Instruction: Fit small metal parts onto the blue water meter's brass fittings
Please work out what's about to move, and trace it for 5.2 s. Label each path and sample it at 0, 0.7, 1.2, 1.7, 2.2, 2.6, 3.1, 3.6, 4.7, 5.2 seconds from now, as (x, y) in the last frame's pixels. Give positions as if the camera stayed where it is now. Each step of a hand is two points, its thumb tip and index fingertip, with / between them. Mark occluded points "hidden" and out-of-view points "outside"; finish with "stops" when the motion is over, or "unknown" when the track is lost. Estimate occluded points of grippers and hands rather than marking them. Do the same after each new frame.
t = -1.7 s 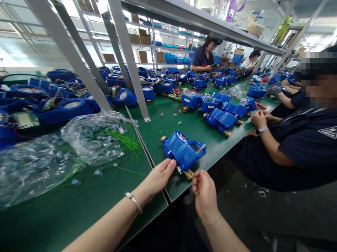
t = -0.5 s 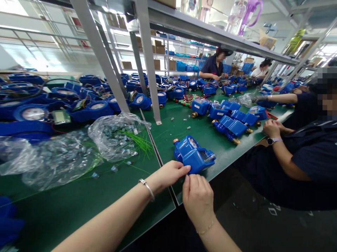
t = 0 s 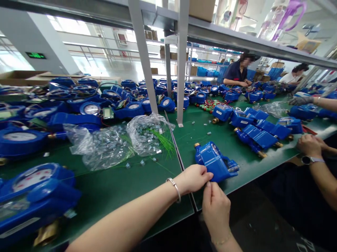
small clear blue seal with green wire: hidden hidden hidden (158, 199) (240, 202) hidden hidden hidden (237, 197) (235, 198)
left hand: (212, 175)/(204, 183) (195, 165)/(196, 158) (146, 163)/(146, 165) (155, 204)/(154, 204) (220, 208)/(221, 199) (222, 185)/(221, 179) (220, 184)/(221, 180) (218, 195)/(220, 204) (226, 199)/(227, 205) (226, 199)/(227, 204)
right hand: (209, 188)/(206, 194) (213, 180)/(226, 164) (211, 181)/(229, 168) (172, 208)/(161, 202) (246, 207)/(240, 201) (242, 187)/(238, 183) (238, 187)/(232, 180) (229, 186)/(224, 176) (241, 193)/(238, 195) (239, 192)/(235, 196)

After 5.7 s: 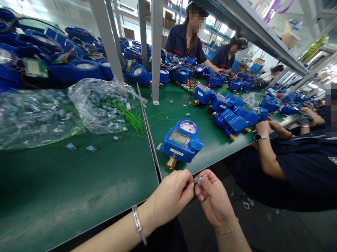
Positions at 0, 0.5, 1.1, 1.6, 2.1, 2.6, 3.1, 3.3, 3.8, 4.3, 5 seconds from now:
small clear blue seal with green wire: (200, 181) (199, 181) (199, 182) (199, 182) (197, 182) (197, 181) (196, 177) (196, 179) (194, 180) (194, 178) (192, 174)
left hand: (192, 185)/(191, 190) (190, 184)/(191, 190) (191, 185)/(191, 190) (191, 186)/(191, 192) (192, 186)/(191, 192) (189, 181)/(193, 187) (188, 180)/(192, 185) (190, 180)/(193, 187) (188, 181)/(193, 189) (188, 180)/(192, 179) (193, 174)/(193, 174)
right hand: (203, 175)/(201, 178) (203, 178)/(201, 179) (207, 175)/(199, 178) (206, 176)/(198, 178) (201, 180)/(198, 178) (201, 181)/(201, 174) (196, 181)/(196, 174) (199, 178)/(197, 174) (199, 179)/(196, 175) (193, 186)/(196, 175) (194, 185)/(192, 175)

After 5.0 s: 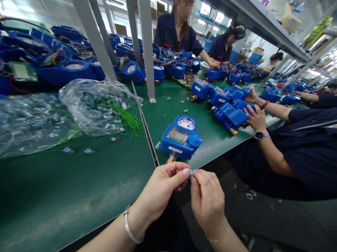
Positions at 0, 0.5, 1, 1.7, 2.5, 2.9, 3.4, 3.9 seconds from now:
left hand: (192, 172)/(192, 172) (193, 174)/(196, 168) (192, 174)/(195, 165) (192, 173)/(197, 171) (187, 174)/(187, 163) (185, 175)/(186, 164) (186, 173)/(186, 162) (189, 171)/(190, 173)
right hand: (194, 183)/(191, 173) (198, 178)/(192, 180) (198, 174)/(192, 179) (198, 176)/(195, 178) (198, 175)/(195, 178) (198, 176)/(195, 178) (196, 178)/(193, 180) (191, 180)/(189, 173)

